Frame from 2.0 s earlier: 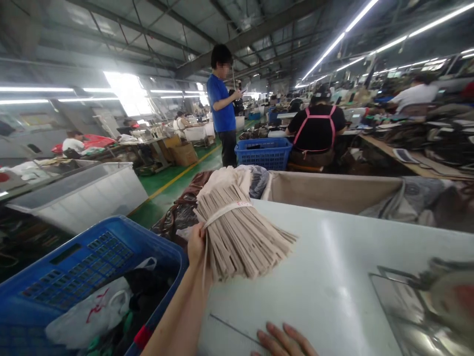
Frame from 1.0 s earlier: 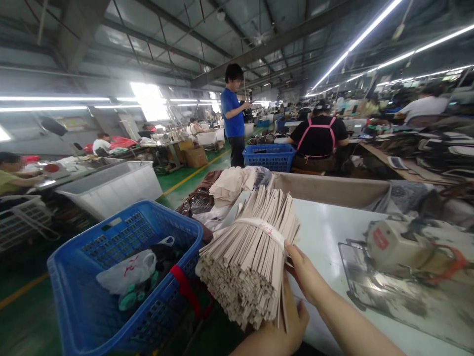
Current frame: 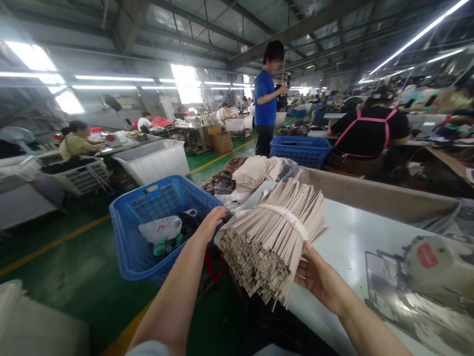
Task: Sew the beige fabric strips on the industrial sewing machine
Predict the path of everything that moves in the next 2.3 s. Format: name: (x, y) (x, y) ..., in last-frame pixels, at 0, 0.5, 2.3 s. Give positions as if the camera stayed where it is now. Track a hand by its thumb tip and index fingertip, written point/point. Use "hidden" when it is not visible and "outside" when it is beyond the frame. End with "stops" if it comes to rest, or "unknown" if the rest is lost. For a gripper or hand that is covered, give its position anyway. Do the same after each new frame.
tied bundle of beige fabric strips: (273, 237) (295, 243) (301, 219)
left hand: (226, 208)/(228, 209) (266, 214)/(269, 227) (279, 248)/(281, 221)
right hand: (302, 240)/(287, 245) (320, 240)/(297, 248) (318, 254)/(301, 222)

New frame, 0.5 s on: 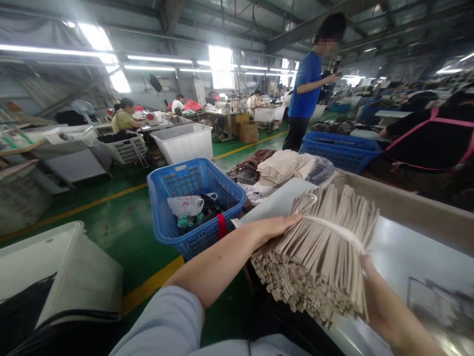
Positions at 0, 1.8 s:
tied bundle of beige fabric strips: (322, 247) (335, 224)
left hand: (294, 211)/(293, 225) (305, 249)/(308, 222)
right hand: (354, 251)/(322, 253) (355, 265)/(333, 227)

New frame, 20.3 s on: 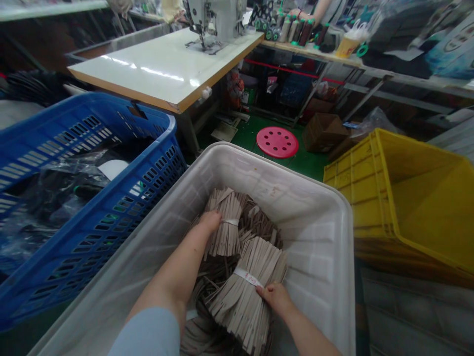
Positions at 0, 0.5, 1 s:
tied bundle of beige fabric strips: (247, 287) (249, 285) (271, 296)
tied bundle of beige fabric strips: (224, 222) (220, 231) outside
left hand: (223, 220)/(219, 220) (222, 227)/(208, 232) outside
right hand: (255, 285)/(269, 300) (253, 282)/(266, 295) (259, 305)/(272, 327)

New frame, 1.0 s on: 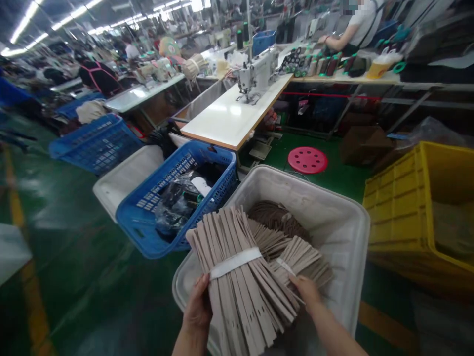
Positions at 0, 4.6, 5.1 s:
tied bundle of beige fabric strips: (298, 269) (90, 119) (71, 110)
tied bundle of beige fabric strips: (238, 275) (20, 126) (48, 113)
left hand: (209, 275)/(210, 274) (14, 123)/(7, 131) (41, 110)/(38, 118)
right hand: (289, 271)/(299, 288) (86, 114)/(91, 117) (67, 108)/(76, 115)

